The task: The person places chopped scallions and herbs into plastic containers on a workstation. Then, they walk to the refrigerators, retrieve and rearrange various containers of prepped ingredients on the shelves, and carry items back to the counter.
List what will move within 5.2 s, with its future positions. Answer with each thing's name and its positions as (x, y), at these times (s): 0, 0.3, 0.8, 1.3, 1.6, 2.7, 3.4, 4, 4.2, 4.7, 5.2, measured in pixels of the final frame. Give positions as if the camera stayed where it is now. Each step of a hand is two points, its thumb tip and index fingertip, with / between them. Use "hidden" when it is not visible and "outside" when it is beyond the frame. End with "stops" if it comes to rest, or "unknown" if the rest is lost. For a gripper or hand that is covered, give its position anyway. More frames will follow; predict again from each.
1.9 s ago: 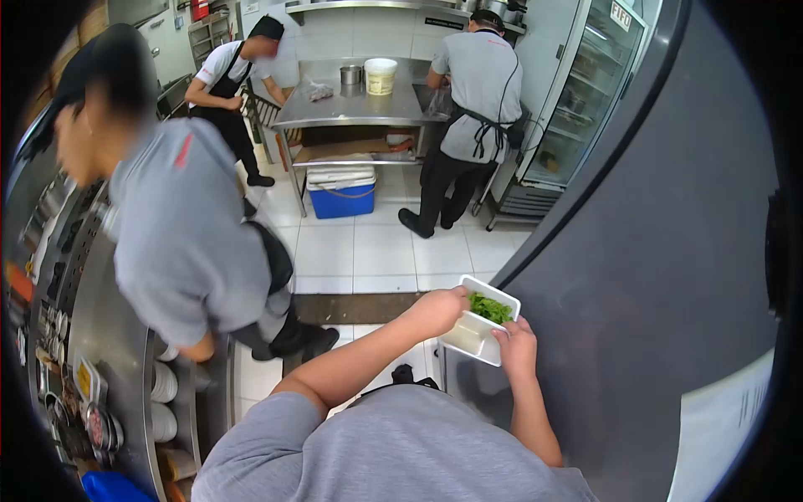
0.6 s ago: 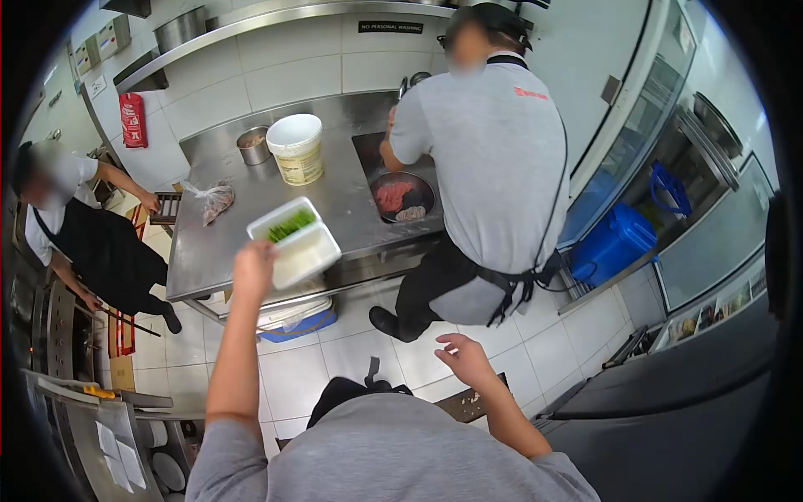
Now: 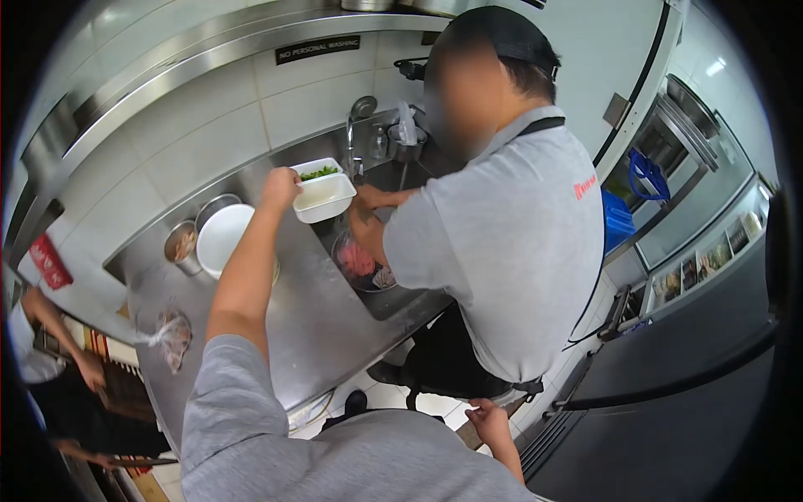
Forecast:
pair of white plastic tubs with herbs: (320, 188) (354, 175) (355, 171) (357, 173) (353, 177) (357, 409) outside hidden hidden hidden hidden
left hand: (300, 193)/(297, 185) (337, 180)/(334, 175) (340, 175)/(339, 171) (343, 175)/(342, 172) (339, 181)/(336, 177) (327, 414)/(324, 405) outside unknown
right hand: (465, 413)/(471, 403) (454, 411)/(461, 403) (449, 413)/(457, 406) (451, 420)/(459, 413) (452, 422)/(459, 416) (473, 462)/(477, 451) outside unknown

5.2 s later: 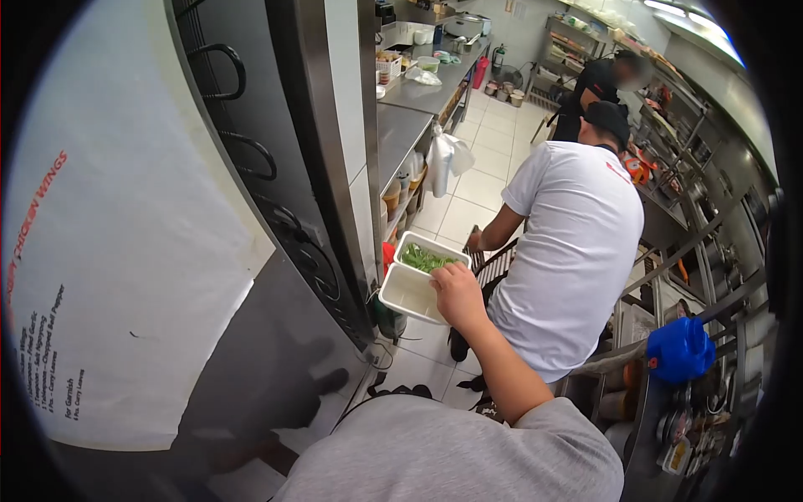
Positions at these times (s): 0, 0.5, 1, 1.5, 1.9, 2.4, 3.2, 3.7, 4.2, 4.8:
pair of white plastic tubs with herbs: (423, 276) (428, 232) (401, 164) (372, 147) (365, 145) hidden hidden hidden hidden hidden
right hand: (432, 283)/(435, 277) (441, 237)/(441, 235) (409, 166)/(409, 165) (377, 145)/(376, 146) (366, 144)/(366, 142) (426, 94)/(425, 84) (343, 426)/(342, 421) (257, 494)/(257, 489) (272, 493)/(275, 488) (126, 408)/(129, 403)

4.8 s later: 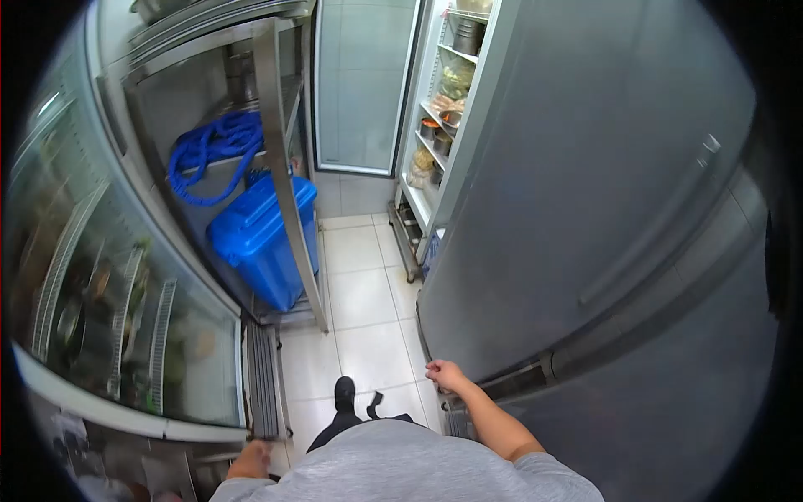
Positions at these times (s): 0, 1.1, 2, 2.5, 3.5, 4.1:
steel bowl of carrot strips: (450, 120) (450, 120) (390, 93) (368, 84) (362, 87) (362, 93)
clear bag of pale food chunks: (452, 105) (452, 105) (452, 105) (473, 118) (460, 121) (458, 126)
left hand: (274, 444)/(275, 447) (364, 209)/(359, 215) (374, 91)/(379, 95) (350, 89)/(353, 92) stops
right hand: (426, 377)/(428, 372) (418, 154)/(432, 146) (446, 94)/(455, 92) (468, 98)/(475, 105) (459, 89)/(470, 85) (483, 79)/(486, 79)

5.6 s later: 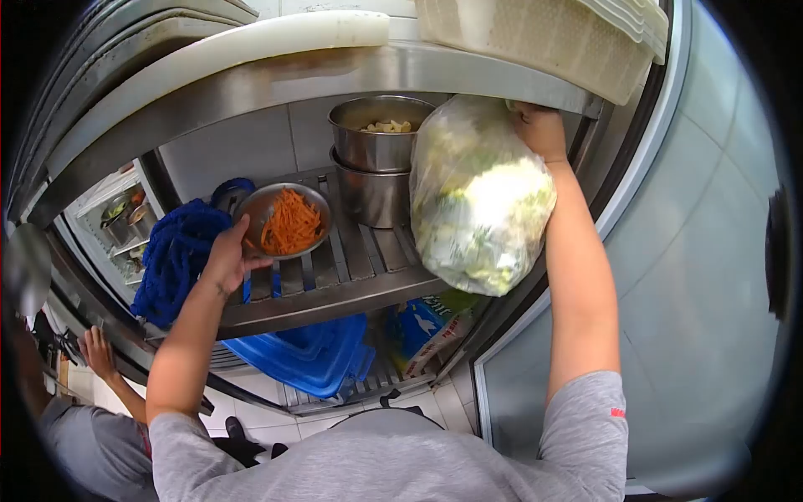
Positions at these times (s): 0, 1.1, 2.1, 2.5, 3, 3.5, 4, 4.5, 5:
steel bowl of carrot strips: (284, 221) (306, 207) (306, 207) (306, 207) (306, 207) (306, 207) hidden hidden hidden
clear bag of pale food chunks: outside outside outside outside outside (309, 290) (296, 263) hidden hidden
bagged chopped cabbage and greens: (481, 198) (470, 162) (470, 162) (470, 162) (470, 162) (470, 162) (470, 162) (470, 162) hidden
left hand: (245, 213)/(260, 220) (377, 248)/(359, 202) (508, 472)/(541, 457) outside outside/(513, 501) (297, 366)/(280, 302) (341, 354)/(324, 299) (525, 499)/(558, 482) outside
right hand: (510, 111)/(509, 97) (498, 189)/(505, 165) outside unknown

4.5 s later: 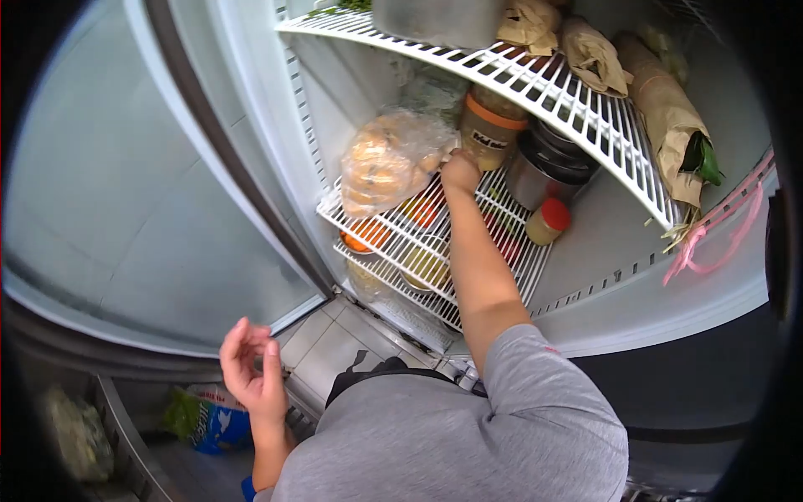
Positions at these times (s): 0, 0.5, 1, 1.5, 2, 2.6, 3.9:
small white wrapped packet: (449, 156) (478, 239) (479, 241) (462, 225) (512, 260) stops
stacked steel cups of diced green vegetable: (561, 137) (561, 137) (561, 137) (561, 137) (561, 137) (556, 127) (441, 199)
left hand: (269, 345)/(239, 322) (338, 252)/(343, 226) (353, 267)/(364, 246) (438, 243)/(449, 242) (432, 284)/(448, 263) (346, 283)/(361, 267) (358, 278)/(371, 264)
right hand: (450, 159)/(451, 155) (497, 233)/(506, 222) (487, 231)/(490, 221) (496, 222)/(495, 203) (536, 231)/(546, 225) (553, 127)/(584, 112) (563, 134)/(579, 128)

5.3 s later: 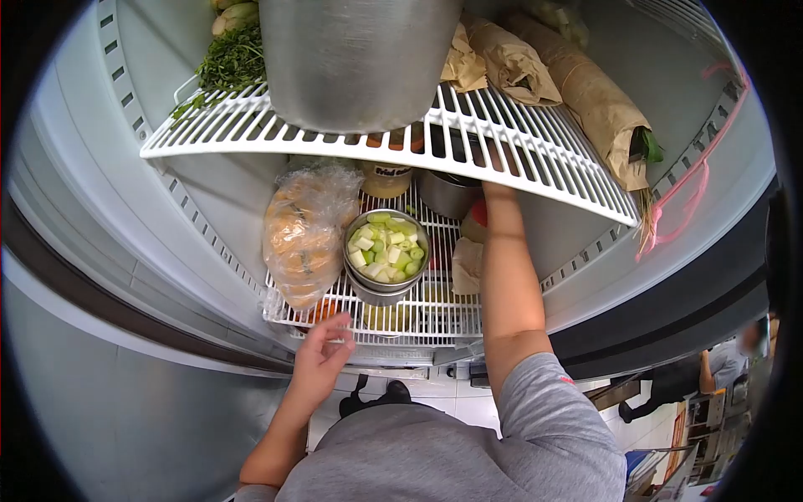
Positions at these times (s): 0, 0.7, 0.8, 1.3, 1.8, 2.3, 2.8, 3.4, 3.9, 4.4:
stacked steel cups of diced green vegetable: (385, 254) (401, 236) (399, 239) (322, 408) hidden hidden hidden hidden hidden hidden
stacked steel bowls of green beans: (457, 163) (477, 208) (468, 210) (401, 337) hidden hidden hidden hidden hidden hidden
left hand: (354, 347)/(349, 320) (417, 278)/(377, 241) (418, 277)/(380, 251) (376, 416)/(331, 446) unknown
right hand: (469, 148)/(487, 131) (494, 256)/(511, 244) (494, 261)/(509, 249) (473, 352)/(482, 344) outside unknown

